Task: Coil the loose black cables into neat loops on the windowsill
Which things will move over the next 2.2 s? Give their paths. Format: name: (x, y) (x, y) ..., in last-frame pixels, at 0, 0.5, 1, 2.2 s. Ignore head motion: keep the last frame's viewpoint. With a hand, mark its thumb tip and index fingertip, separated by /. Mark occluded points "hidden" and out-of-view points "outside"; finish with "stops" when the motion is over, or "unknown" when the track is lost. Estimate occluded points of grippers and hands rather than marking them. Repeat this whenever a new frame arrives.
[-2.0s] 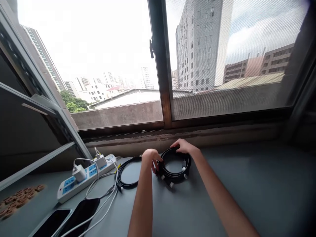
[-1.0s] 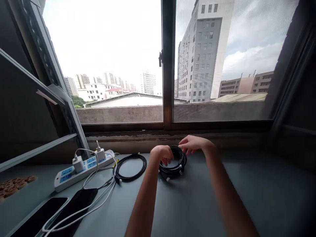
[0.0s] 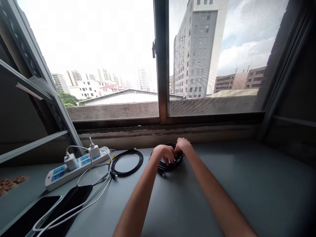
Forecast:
left hand: (174, 164)/(175, 161) (181, 165)/(177, 163) (176, 165)/(177, 159) (167, 145)/(164, 145)
right hand: (176, 154)/(178, 148) (179, 153)/(181, 154) (178, 150)/(178, 148) (175, 144)/(176, 144)

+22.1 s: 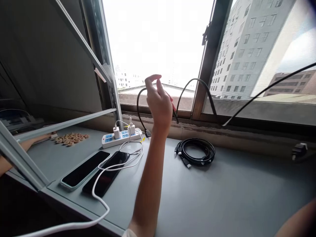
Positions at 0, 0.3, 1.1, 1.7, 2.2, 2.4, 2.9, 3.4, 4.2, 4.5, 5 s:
single black HDMI cable: (197, 99) (218, 124) (220, 107) (229, 124) (240, 109) (232, 107) (231, 110) (238, 105) (268, 97) (274, 88) (229, 95)
left hand: (163, 81)/(164, 76) (172, 78)/(171, 76) (191, 68)/(184, 62) (232, 84)/(215, 74) (221, 100)/(220, 81) (204, 91)/(200, 107) (207, 98)/(197, 112) (211, 100)/(203, 113) (242, 127)/(246, 145) (233, 108)/(236, 116) (191, 87)/(194, 93)

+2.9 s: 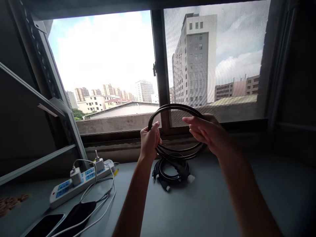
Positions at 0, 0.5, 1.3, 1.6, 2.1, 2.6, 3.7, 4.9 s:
single black HDMI cable: (178, 132) (181, 127) (196, 119) (196, 114) (172, 122) (171, 129) (176, 141) (171, 148)
left hand: (161, 123)/(156, 137) (166, 123)/(162, 136) (194, 141)/(200, 157) (181, 129)/(186, 134) (145, 117)/(148, 122) (154, 120)/(147, 131) (162, 127)/(168, 134) (164, 120)/(155, 140)
right hand: (182, 119)/(202, 133) (186, 116)/(196, 131) (198, 115)/(222, 137) (206, 109)/(227, 132) (179, 113)/(189, 101) (182, 112)/(184, 99) (177, 117)/(175, 116) (172, 123)/(173, 128)

